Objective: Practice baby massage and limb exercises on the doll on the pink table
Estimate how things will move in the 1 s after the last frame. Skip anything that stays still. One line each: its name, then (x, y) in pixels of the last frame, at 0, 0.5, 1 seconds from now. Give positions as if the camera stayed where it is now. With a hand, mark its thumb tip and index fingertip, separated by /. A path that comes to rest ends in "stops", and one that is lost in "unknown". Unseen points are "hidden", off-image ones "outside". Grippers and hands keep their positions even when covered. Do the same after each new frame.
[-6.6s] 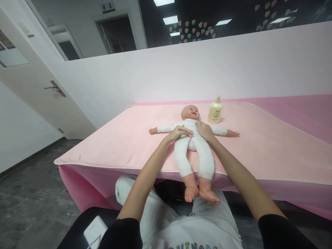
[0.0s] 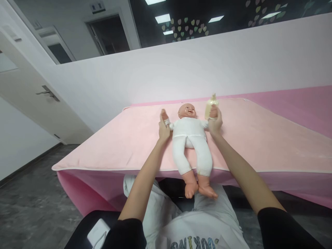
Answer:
right hand: (210, 119)/(215, 109) (208, 117)/(210, 110) (203, 118)/(204, 111)

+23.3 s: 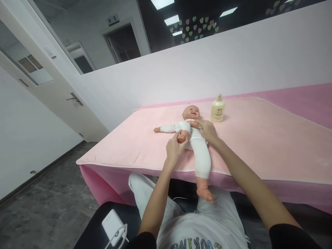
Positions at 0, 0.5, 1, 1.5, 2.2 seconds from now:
left hand: (185, 138)/(180, 131) (176, 175)/(168, 164) (175, 170)/(167, 157) (177, 137)/(173, 129) (172, 137)/(170, 130)
right hand: (199, 127)/(197, 120) (213, 119)/(218, 116) unknown

